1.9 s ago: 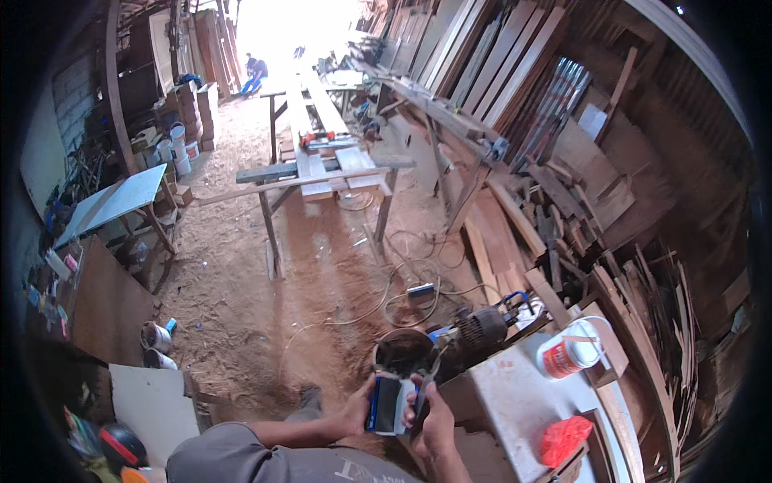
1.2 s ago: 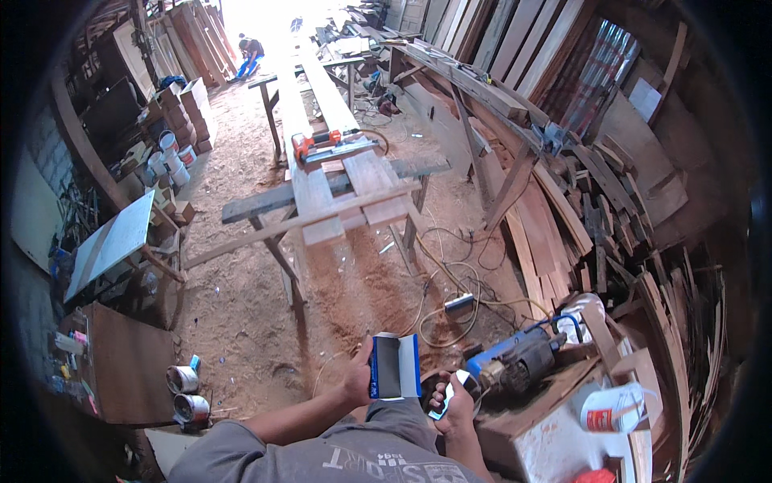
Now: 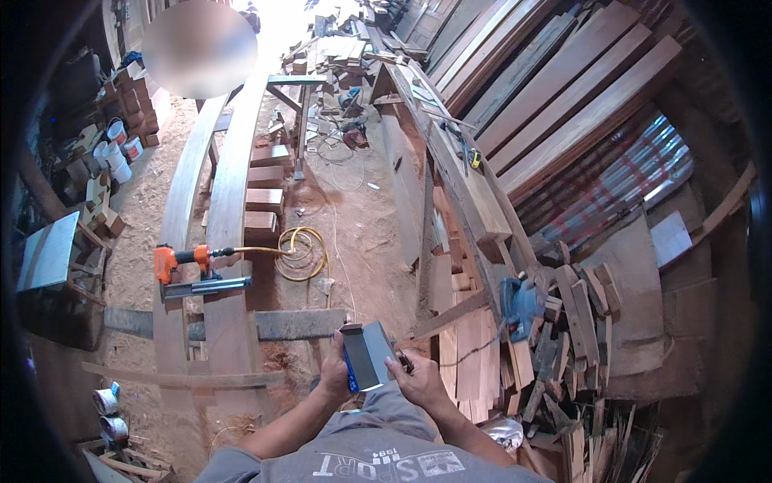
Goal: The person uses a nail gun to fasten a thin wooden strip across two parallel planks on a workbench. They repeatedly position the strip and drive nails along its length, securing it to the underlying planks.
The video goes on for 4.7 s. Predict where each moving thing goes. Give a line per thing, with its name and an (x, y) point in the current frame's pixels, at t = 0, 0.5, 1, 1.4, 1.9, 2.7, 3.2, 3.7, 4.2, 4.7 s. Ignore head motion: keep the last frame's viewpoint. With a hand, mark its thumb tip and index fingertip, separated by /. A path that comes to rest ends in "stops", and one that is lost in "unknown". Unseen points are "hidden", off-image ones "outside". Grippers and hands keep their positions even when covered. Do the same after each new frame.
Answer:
blue cardboard nail box: (367, 356) (462, 259) (493, 207) (487, 182) (489, 188) hidden hidden hidden hidden hidden
silver strip of nails: (403, 360) (486, 255) (508, 204) (492, 192) (484, 200) (344, 189) (201, 276) (190, 298) (192, 300) hidden
left hand: (335, 331)/(371, 332) (442, 239)/(454, 249) (485, 188)/(488, 202) (450, 184)/(448, 201) (394, 203)/(386, 213) (250, 285)/(244, 294) (259, 275)/(248, 283) (270, 269)/(264, 277) stops
right hand: (388, 361)/(394, 364) (480, 255)/(483, 258) (505, 202)/(508, 209) (486, 192)/(492, 186) (482, 204)/(490, 197) (343, 183)/(338, 188) (197, 273)/(196, 275) (186, 295)/(183, 294) (187, 297)/(186, 294) (200, 297)/(191, 299)

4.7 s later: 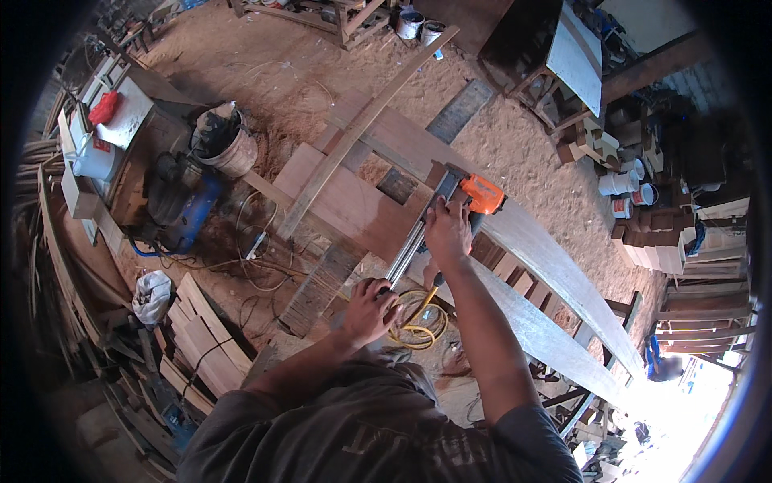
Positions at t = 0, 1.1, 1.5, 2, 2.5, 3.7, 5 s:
orange pneumatic nail gun: (461, 210) (482, 241) (513, 323) (545, 385) (466, 407) (393, 367) (314, 308)
long thin wooden strip: (356, 130) (356, 130) (356, 130) (356, 130) (356, 130) (356, 130) (370, 120)
yellow air hose: (416, 320) (419, 342) (416, 367) (426, 386) (413, 376) (332, 338) (385, 281)
left hand: (398, 307)/(396, 296) (358, 259)/(382, 266) (456, 284)/(468, 271) (371, 332)/(363, 327) (334, 292)/(323, 288) (267, 242)/(260, 235) (367, 134)/(358, 106)
right hand: (432, 213)/(439, 199) (493, 225)/(491, 228) (519, 310)/(516, 310) (555, 388)/(553, 382) (460, 395)/(458, 397) (392, 350)/(396, 347) (314, 332)/(319, 338)

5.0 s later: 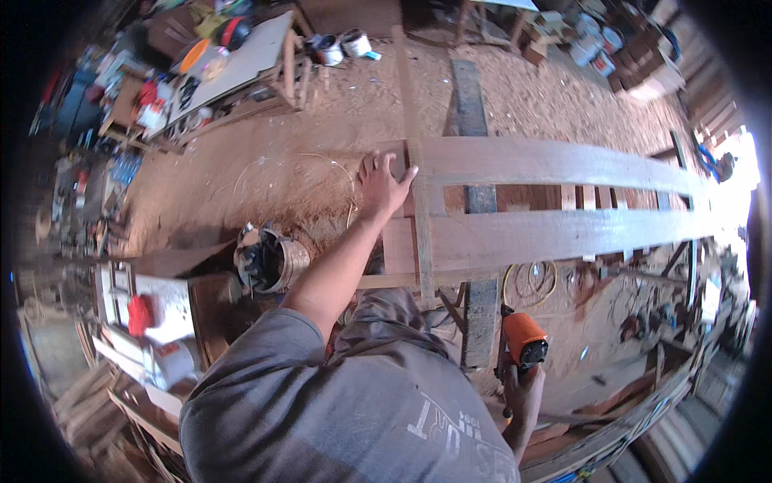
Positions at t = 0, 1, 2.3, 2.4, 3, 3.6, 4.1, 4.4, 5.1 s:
orange pneumatic nail gun: (519, 345) (476, 306) (503, 371) (502, 372) (453, 378) (404, 358) (352, 299) (367, 253) (392, 225)
long thin wooden strip: (416, 163) (420, 173) (427, 167) (427, 167) (424, 161) (423, 168) (426, 157) (426, 148) (422, 135)
yellow air hose: (528, 281) (511, 268) (523, 280) (522, 280) (526, 276) (542, 284) (530, 266) (516, 194) (520, 185)
left hand: (416, 174)/(388, 156) (440, 170)/(415, 135) (438, 169)/(431, 140) (437, 168)/(430, 139) (435, 154)/(435, 131) (422, 145)/(427, 126) (431, 163)/(428, 149) stops
right hand: (507, 358)/(510, 359) (465, 312)/(471, 323) (499, 369)/(494, 373) (497, 369)/(493, 373) (440, 383)/(450, 377) (389, 360)/(398, 358) (340, 296)/(352, 299) (352, 246)/(359, 253) (391, 217)/(380, 228)

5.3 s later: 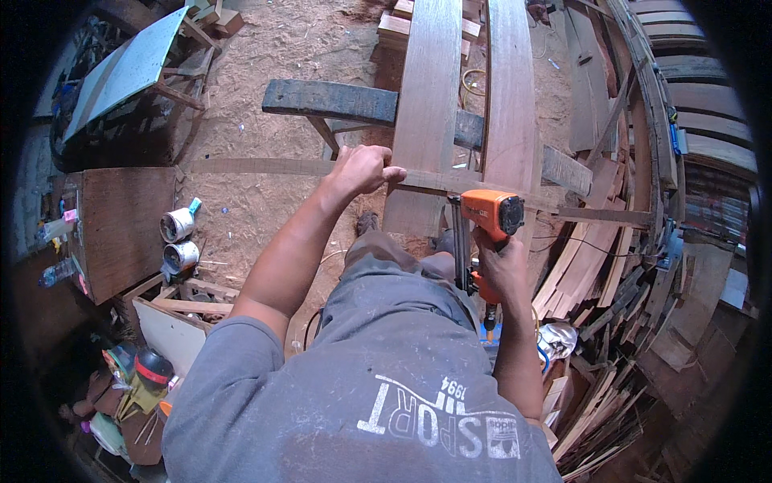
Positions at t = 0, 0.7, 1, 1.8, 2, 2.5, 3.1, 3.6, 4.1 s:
orange pneumatic nail gun: (484, 227) (489, 254) (489, 256) (491, 259) (492, 257) (486, 231) (480, 209) stops
long thin wooden strip: (384, 173) (385, 171) (387, 147) (389, 153) (389, 154) (388, 154) (381, 155) stops
left hand: (407, 175)/(383, 169) (416, 186)/(417, 169) (415, 164)/(416, 151) (415, 167)/(416, 154) (412, 168)/(414, 152) (409, 171)/(410, 148) (417, 160)/(387, 168) (417, 162)/(392, 167) (420, 162)/(397, 169)
right hand: (477, 228)/(479, 243) (483, 258)/(489, 259) (483, 262)/(491, 259) (482, 270)/(487, 267) (484, 268)/(490, 265) (479, 238)/(482, 241) (472, 214)/(477, 224) (475, 215)/(480, 219) (479, 217)/(485, 220)

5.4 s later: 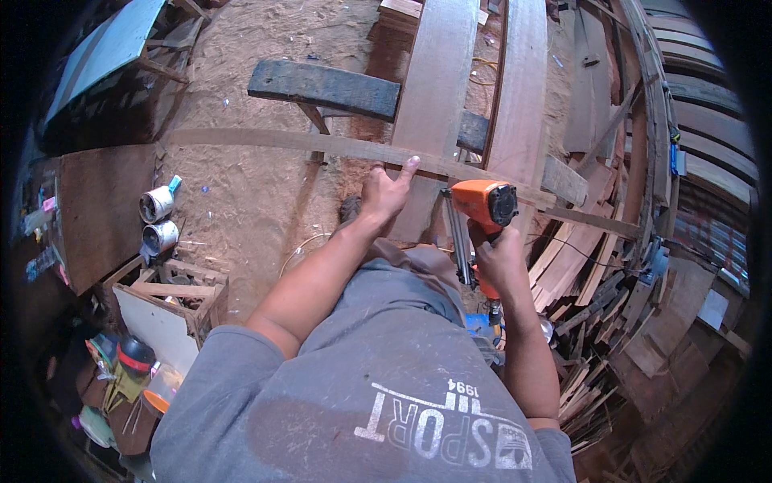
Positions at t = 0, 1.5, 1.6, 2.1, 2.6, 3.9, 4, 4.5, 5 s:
orange pneumatic nail gun: (479, 215) (478, 214) (477, 211) (478, 219) (474, 220) (479, 242) (473, 245) stops
right hand: (473, 226)/(474, 226) (471, 223)/(475, 226) (472, 224)/(477, 227) (470, 228)/(475, 231) (469, 233)/(473, 231) (472, 251)/(476, 252) (467, 258)/(473, 255) (464, 261)/(469, 255) (464, 254)/(471, 255)

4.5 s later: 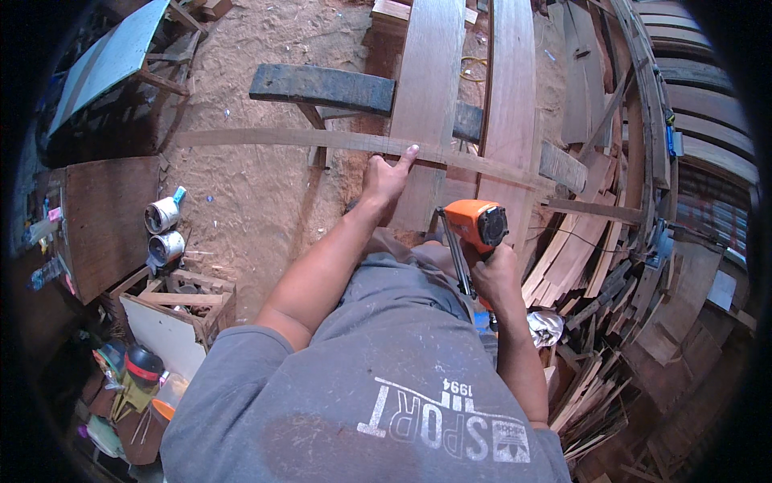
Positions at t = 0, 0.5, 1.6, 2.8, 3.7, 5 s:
orange pneumatic nail gun: (472, 234) (474, 233) (472, 232) (466, 235) (465, 238) (465, 198)
left hand: (416, 147)/(390, 164) (415, 150)/(394, 166) (416, 152)/(391, 163) (415, 149)/(393, 163) (412, 150)/(386, 163) (399, 141)/(385, 161)
right hand: (468, 248)/(473, 243) (467, 242)/(475, 243) (466, 240)/(473, 239) (459, 250)/(469, 245) (461, 250)/(470, 245) (463, 211)/(467, 208)

